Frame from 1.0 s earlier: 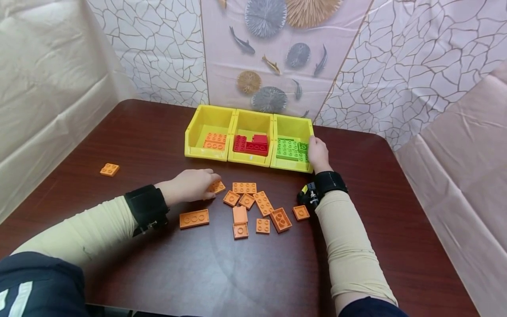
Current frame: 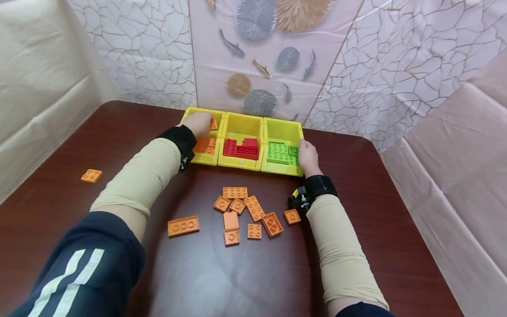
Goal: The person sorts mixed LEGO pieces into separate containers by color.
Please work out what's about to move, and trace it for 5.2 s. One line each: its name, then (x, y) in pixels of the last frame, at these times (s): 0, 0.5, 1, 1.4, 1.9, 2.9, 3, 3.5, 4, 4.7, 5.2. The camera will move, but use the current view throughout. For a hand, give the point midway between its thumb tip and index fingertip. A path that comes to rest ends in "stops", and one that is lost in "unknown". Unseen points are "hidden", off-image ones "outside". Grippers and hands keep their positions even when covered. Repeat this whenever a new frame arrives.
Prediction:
orange 2x4 LEGO plate: (212, 124) hidden hidden hidden hidden (206, 141) (206, 141) hidden hidden hidden hidden
orange 2x4 LEGO plate: (234, 192) (234, 192) (234, 192) (234, 192) (234, 192) (239, 192) (238, 190) (206, 140) (212, 129) (212, 136) (212, 136)
left hand: (217, 128) (218, 135) (222, 135) (222, 133) (219, 147) (246, 192) (244, 189) (214, 142) (218, 129) (220, 135) (221, 132)

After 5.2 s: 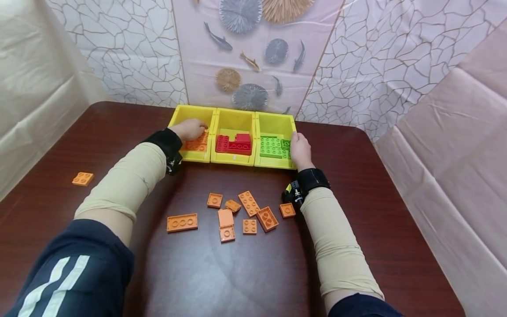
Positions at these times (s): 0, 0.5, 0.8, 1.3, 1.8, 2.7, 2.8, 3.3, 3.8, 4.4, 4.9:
orange 2x4 LEGO plate: (250, 203) (250, 203) (250, 203) (249, 205) (251, 205) (203, 135) (199, 126) (203, 126) (202, 130) stops
left hand: (212, 129) (202, 135) (215, 156) (253, 199) (254, 204) (211, 138) (206, 130) stops

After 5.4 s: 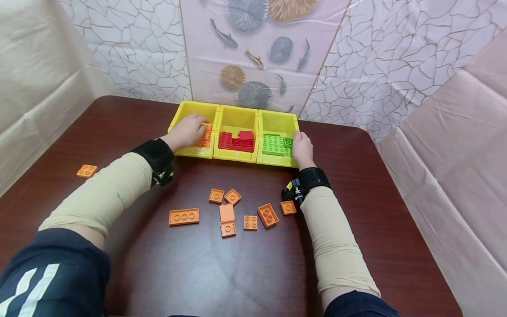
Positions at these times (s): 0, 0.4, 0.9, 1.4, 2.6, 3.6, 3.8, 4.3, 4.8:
orange 2x2 LEGO plate: (288, 207) (288, 207) (288, 207) (288, 209) hidden hidden (184, 142) stops
left hand: (213, 125) (231, 139) (289, 207) (291, 215) (201, 134) (185, 148) (185, 148) (183, 139) (117, 153)

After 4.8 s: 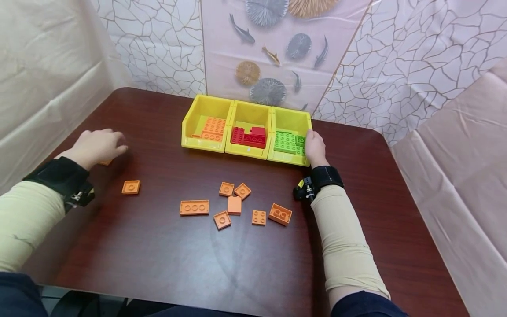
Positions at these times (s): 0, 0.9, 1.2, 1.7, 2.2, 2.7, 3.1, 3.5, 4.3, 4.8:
orange 2x2 LEGO plate: (105, 162) (172, 140) (201, 133) hidden hidden hidden (195, 135) (195, 135) (195, 135) hidden
left hand: (134, 144) (182, 143) (206, 134) (205, 130) (203, 135) (203, 137) (190, 153) (153, 190) (176, 170) (216, 124)

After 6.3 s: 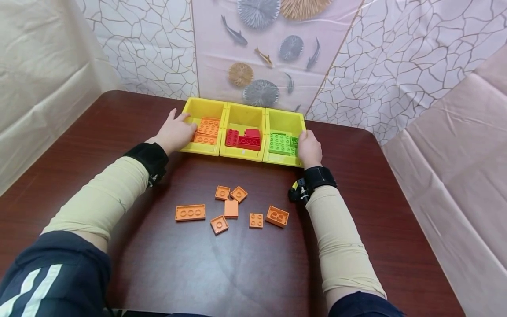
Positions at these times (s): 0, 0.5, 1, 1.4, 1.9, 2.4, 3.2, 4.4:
orange 2x2 LEGO plate: (223, 193) (223, 193) (223, 193) (223, 193) (221, 181) (190, 123) (192, 135) hidden
left hand: (198, 133) (197, 134) (197, 133) (230, 175) (229, 180) (195, 126) (195, 133) (192, 141)

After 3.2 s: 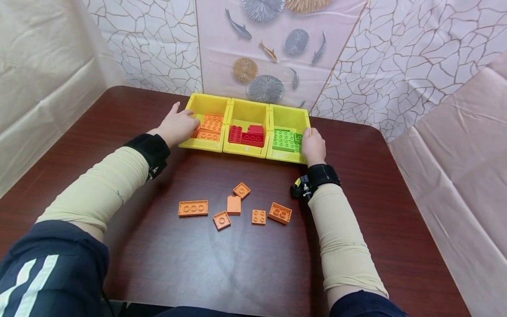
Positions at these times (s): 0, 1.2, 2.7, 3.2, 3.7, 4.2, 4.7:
orange 2x4 LEGO plate: (193, 208) (193, 208) (203, 147) (213, 113) stops
left hand: (199, 130) (195, 138) (212, 150) (217, 114) (219, 114) (222, 110) (230, 139)

